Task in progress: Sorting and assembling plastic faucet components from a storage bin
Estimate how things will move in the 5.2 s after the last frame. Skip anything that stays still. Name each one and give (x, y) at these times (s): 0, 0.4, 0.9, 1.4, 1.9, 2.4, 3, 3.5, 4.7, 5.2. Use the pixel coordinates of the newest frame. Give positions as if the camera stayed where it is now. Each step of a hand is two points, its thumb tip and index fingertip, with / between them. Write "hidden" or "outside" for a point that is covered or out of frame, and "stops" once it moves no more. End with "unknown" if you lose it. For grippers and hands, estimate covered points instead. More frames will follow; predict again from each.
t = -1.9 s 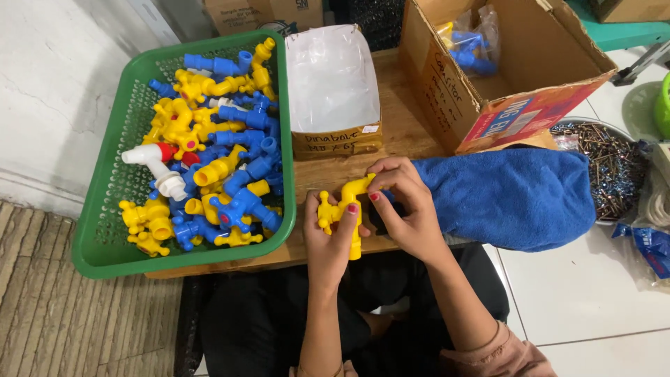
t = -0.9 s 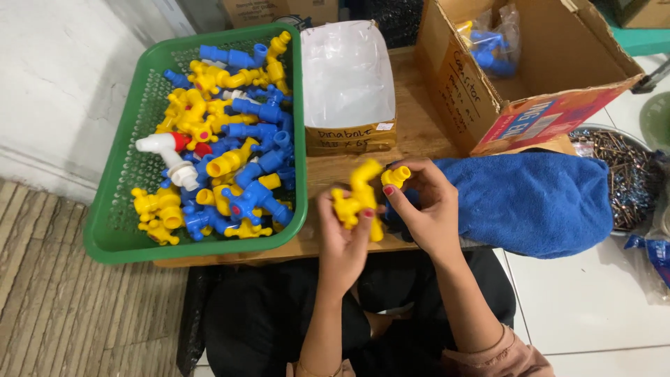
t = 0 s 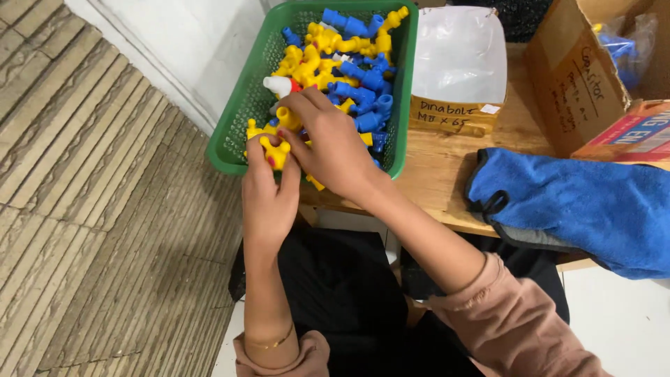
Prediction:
yellow plastic faucet: (275, 152) (282, 147) (321, 146) stops
yellow plastic faucet: (329, 40) (329, 40) (329, 40) (329, 40) (321, 40) (332, 38) (317, 11) (381, 6) (460, 187) (461, 191)
yellow faucet nozzle: hidden hidden hidden hidden hidden hidden hidden (460, 2) (511, 161) (510, 167)
left hand: (288, 156)/(277, 144) (305, 161)/(269, 127) (327, 157)/(294, 113) (339, 135)/(326, 105) (310, 72)/(318, 49) (296, 49)/(314, 46) (302, 28)/outside (384, 16)/(361, 12) (485, 184)/(457, 176) (496, 179)/(495, 153)
right hand: (286, 129)/(280, 108) (290, 139)/(277, 117) (375, 130)/(376, 109) (374, 120)/(376, 119) (344, 54)/(315, 14) (351, 58)/(333, 18) (338, 26)/outside outside/(435, 9) (495, 165)/(494, 159) (499, 166)/(494, 174)

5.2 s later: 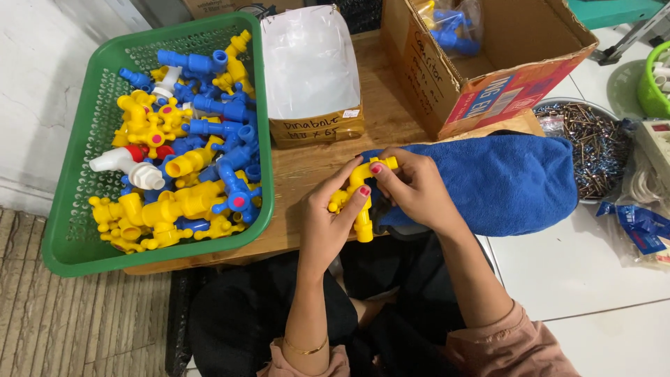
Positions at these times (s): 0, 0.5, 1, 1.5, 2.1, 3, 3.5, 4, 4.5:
right hand: (374, 167)/(373, 175) (360, 181)/(360, 143) (371, 168)/(371, 171) (373, 171)/(367, 149) (381, 163)/(370, 156) (377, 164)/(376, 175) (378, 163)/(378, 175) (355, 198)/(352, 143) (376, 169)/(370, 169)

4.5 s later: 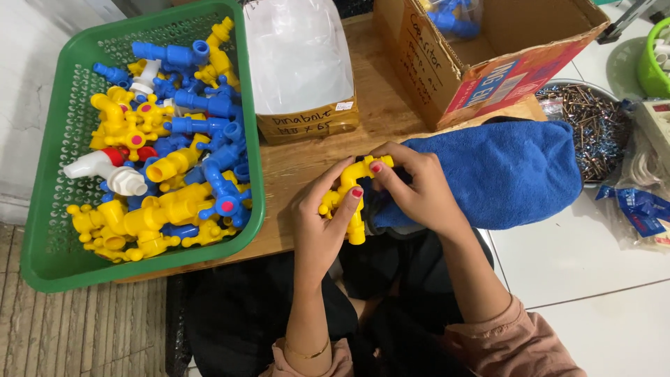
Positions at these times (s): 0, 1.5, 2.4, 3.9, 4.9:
yellow plastic faucet: (347, 197) (345, 197) (338, 192) hidden (172, 184)
yellow faucet nozzle: (380, 162) (395, 186) (410, 176) hidden (236, 169)
left hand: (357, 187)/(350, 158) (358, 186)/(349, 157) (351, 194)/(335, 153) (176, 156)/(145, 98) (212, 106)/(210, 84)
right hand: (370, 166)/(364, 166) (371, 174)/(358, 124) (389, 184)/(381, 160) (226, 154)/(195, 123) (224, 63)/(204, 24)

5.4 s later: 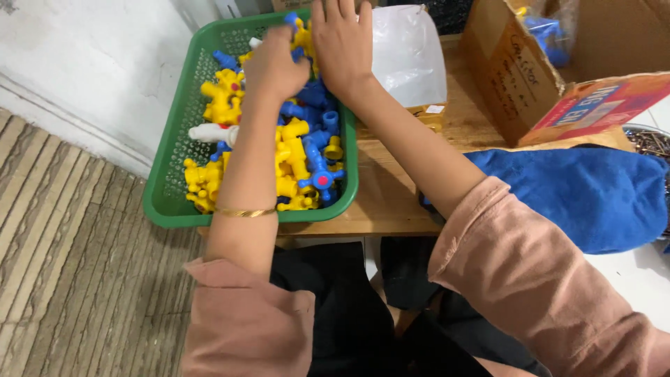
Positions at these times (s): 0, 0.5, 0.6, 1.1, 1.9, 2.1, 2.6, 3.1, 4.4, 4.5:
yellow plastic faucet: (304, 40) (453, 16) (483, 60) (441, 177) (425, 188) (420, 186) (421, 187) (422, 195) (428, 176) (417, 179)
yellow faucet nozzle: hidden hidden hidden (475, 157) (453, 165) (446, 162) (444, 165) (458, 174) (450, 139) (437, 143)
left hand: (303, 53)/(296, 26) (451, 63)/(450, 5) (471, 98)/(479, 41) (469, 194)/(473, 138) (428, 180)/(421, 168) (425, 177)/(412, 175) (428, 173)/(414, 177) (425, 185)/(413, 187) (411, 167)/(403, 164) (406, 167)/(398, 173)
right hand: (325, 24)/(318, 11) (433, 25)/(454, 33) (456, 63)/(471, 66) (457, 157)/(468, 168) (468, 156)/(446, 157) (462, 153)/(448, 169) (458, 159)/(452, 169) (445, 171)/(455, 190) (442, 135)/(448, 105) (464, 154)/(472, 114)

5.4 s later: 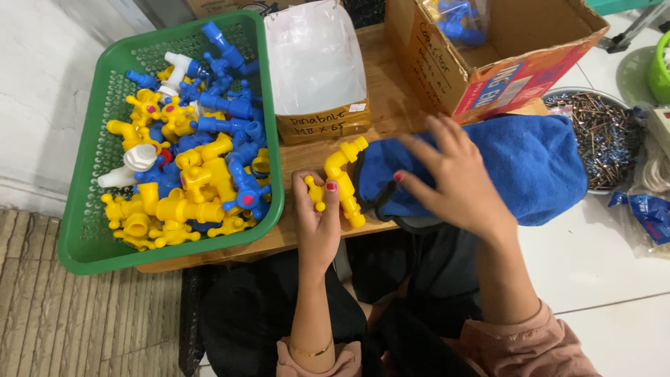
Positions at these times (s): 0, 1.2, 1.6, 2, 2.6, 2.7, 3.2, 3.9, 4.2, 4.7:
yellow faucet nozzle: (355, 147) (374, 159) (371, 161) (370, 157) (373, 160) stops
left hand: (322, 183)/(319, 187) (334, 184)/(330, 188) (332, 183)/(331, 189) (332, 184)/(330, 190) (335, 185)/(332, 189) (335, 185)/(333, 190) (332, 184)/(329, 190) stops
right hand: (402, 177)/(399, 140) (382, 149)/(375, 164) (378, 157)/(370, 158) (383, 150)/(378, 158) (385, 151)/(385, 173) (384, 153)/(380, 170) (386, 149)/(382, 172) (389, 167)/(368, 136) (385, 146)/(381, 173) (380, 170)/(366, 143)

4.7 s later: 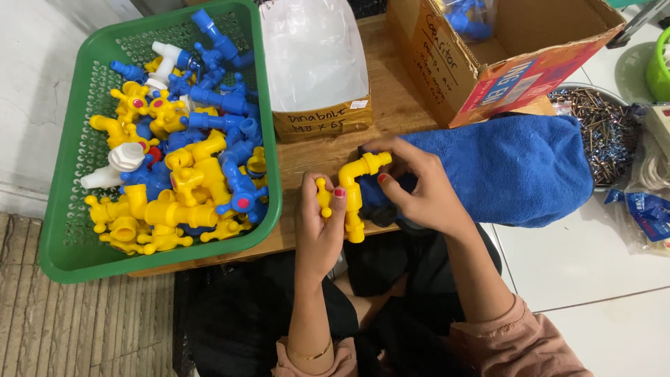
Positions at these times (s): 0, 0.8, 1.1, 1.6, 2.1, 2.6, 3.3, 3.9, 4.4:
yellow plastic faucet: (347, 197) (346, 195) (345, 195) (333, 187) (298, 222) outside (182, 149) stops
yellow faucet nozzle: (377, 161) (375, 163) (375, 161) (385, 145) (356, 155) (227, 52) hidden hidden hidden
yellow plastic faucet: (167, 113) (167, 113) (167, 113) (167, 113) (167, 113) (167, 113) (167, 113) (167, 113) (135, 94)
left hand: (330, 188)/(327, 192) (330, 187)/(326, 192) (331, 188)/(328, 192) (322, 185)/(319, 187) (316, 232)/(295, 203) (40, 104)/(21, 96) (144, 90)/(152, 101) (97, 120)/(105, 102) (115, 113)/(117, 90)
right hand: (382, 172)/(368, 144) (377, 171)/(366, 149) (380, 167)/(364, 147) (389, 153)/(381, 137) (352, 168)/(359, 147) (233, 67)/(245, 55) (239, 107)/(231, 73) (172, 112)/(136, 103) (162, 82)/(135, 79)

